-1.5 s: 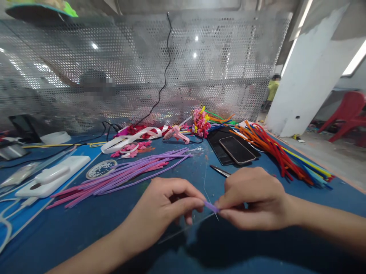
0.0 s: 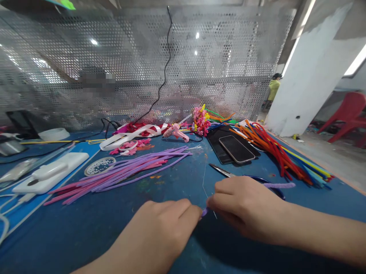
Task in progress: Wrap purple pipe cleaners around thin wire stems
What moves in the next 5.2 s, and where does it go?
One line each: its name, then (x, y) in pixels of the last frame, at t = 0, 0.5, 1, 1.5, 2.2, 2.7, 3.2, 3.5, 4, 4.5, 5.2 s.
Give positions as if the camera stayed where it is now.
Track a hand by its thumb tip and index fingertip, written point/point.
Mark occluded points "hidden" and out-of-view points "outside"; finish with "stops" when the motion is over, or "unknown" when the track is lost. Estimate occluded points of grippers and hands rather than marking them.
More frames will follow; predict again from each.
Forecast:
purple pipe cleaner wrapped on a wire stem: (252, 192) (241, 188) (246, 201) (214, 190) (202, 186) (228, 193) (230, 198) (235, 191) (236, 188) (232, 191) (239, 189)
left hand: (199, 221)/(200, 226) (211, 200)/(208, 220) (206, 216)/(205, 223) (205, 222)/(217, 207) (202, 185)/(200, 196) (197, 199)/(202, 198) (199, 209)/(202, 205) (203, 199)/(202, 218) (199, 197)/(198, 218) (199, 201)/(198, 208) (200, 202)/(199, 220)
right hand: (216, 208)/(215, 215) (219, 192)/(211, 193) (221, 225)/(215, 231) (216, 184)/(216, 194) (212, 189)/(209, 198) (207, 198)/(205, 208) (206, 203)/(207, 215) (212, 212)/(208, 214) (211, 201)/(209, 208) (211, 201)/(209, 209) (211, 210)/(205, 206)

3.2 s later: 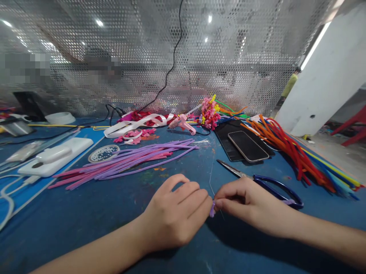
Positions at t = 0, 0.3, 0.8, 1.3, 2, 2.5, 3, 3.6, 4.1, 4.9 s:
purple pipe cleaner wrapped on a wire stem: (246, 202) (252, 194) (253, 189) (248, 193) (255, 191) (247, 192) (247, 190) (248, 189) (250, 188) (217, 138)
left hand: (209, 211)/(212, 207) (214, 200)/(211, 220) (210, 197)/(206, 219) (210, 202)/(207, 208) (210, 202)/(207, 222) (210, 209)/(206, 207) (210, 200)/(208, 201) (210, 201)/(207, 204) (214, 208)/(207, 225) (201, 188)/(200, 181)
right hand: (217, 205)/(216, 218) (225, 217)/(218, 217) (222, 203)/(218, 210) (223, 203)/(220, 211) (224, 214)/(215, 207) (223, 202)/(218, 209) (224, 201)/(221, 208) (223, 197)/(220, 204) (226, 214)/(215, 205) (276, 200)/(268, 191)

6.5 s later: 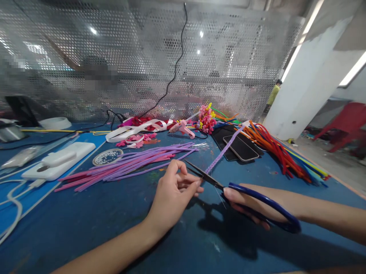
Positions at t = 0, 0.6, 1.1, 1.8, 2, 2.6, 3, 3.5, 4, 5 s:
purple pipe cleaner wrapped on a wire stem: (225, 150) (227, 165) (227, 165) (227, 165) (227, 165) (227, 165) (227, 165) (227, 165) (231, 164) (229, 178)
blue-handled scissors: (237, 194) (253, 189) (262, 188) (274, 186) stops
left hand: (201, 180)/(186, 176) (203, 181)/(189, 177) (204, 179)/(192, 172) (219, 211)/(219, 201) (220, 212)/(221, 204) (210, 186)/(209, 190) (208, 183)/(206, 187) (208, 183)/(206, 186) (202, 184)/(204, 183) (200, 182)/(203, 184)
right hand: (220, 189)/(242, 212) (239, 193)/(264, 206) unknown

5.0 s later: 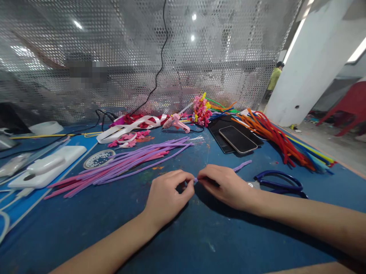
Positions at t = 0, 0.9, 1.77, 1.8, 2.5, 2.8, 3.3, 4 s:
purple pipe cleaner wrapped on a wire stem: (224, 174) (226, 172) (223, 172) (223, 172) (196, 161) (198, 161) (198, 155) (196, 153)
left hand: (191, 182)/(195, 184) (195, 180)/(198, 188) (193, 177)/(191, 185) (192, 177)/(191, 184) (169, 156)/(166, 158) (173, 157)/(170, 158) (168, 155)/(167, 154) (161, 153)/(162, 151)
right hand: (202, 181)/(197, 183) (201, 182)/(198, 184) (203, 178)/(203, 180) (203, 178)/(203, 180) (226, 161)/(225, 167) (227, 161)/(225, 166) (229, 158)/(231, 169) (231, 159)/(227, 163)

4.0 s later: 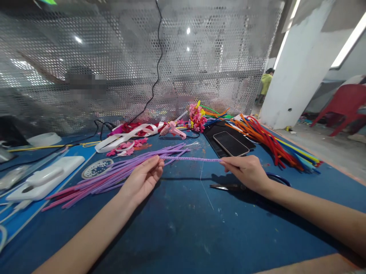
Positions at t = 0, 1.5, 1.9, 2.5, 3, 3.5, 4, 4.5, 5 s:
purple pipe cleaner wrapped on a wire stem: (191, 159) (193, 161) (195, 159) (200, 167) (197, 161) (200, 171) (200, 185) (197, 196) (199, 200)
left hand: (158, 161)/(158, 159) (165, 162)/(164, 162) (167, 161)/(167, 164) (174, 168)/(172, 167) (171, 167)/(169, 164) (180, 179)/(179, 178) (182, 188)/(188, 186) (190, 201)/(197, 195) (192, 207)/(202, 202)
right hand: (223, 164)/(220, 167) (221, 159)/(222, 167) (223, 154)/(229, 169) (224, 153)/(230, 170) (222, 156)/(226, 166) (220, 161)/(224, 166) (219, 187)/(219, 186) (214, 198)/(217, 198) (212, 203)/(215, 202)

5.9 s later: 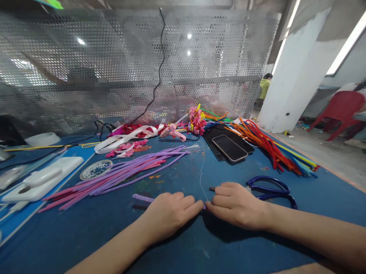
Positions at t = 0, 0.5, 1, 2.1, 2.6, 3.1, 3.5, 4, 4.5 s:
purple pipe cleaner wrapped on a wire stem: (203, 206) (204, 209) (203, 209) (200, 194) (197, 175) (193, 165) (193, 171) (194, 168) (196, 157)
left hand: (193, 209)/(199, 206) (194, 211)/(199, 209) (192, 210)/(199, 208) (189, 199)/(195, 195) (172, 180)/(179, 179) (167, 168)/(165, 174) (167, 174)/(163, 182) (168, 172)/(164, 180) (166, 165)/(165, 169)
right hand: (211, 211)/(211, 210) (209, 212)/(213, 212) (214, 212)/(212, 211) (215, 193)/(219, 194) (220, 174)/(224, 179) (223, 167)/(220, 168) (225, 169)/(223, 169) (224, 166)/(222, 166) (227, 153)/(228, 157)

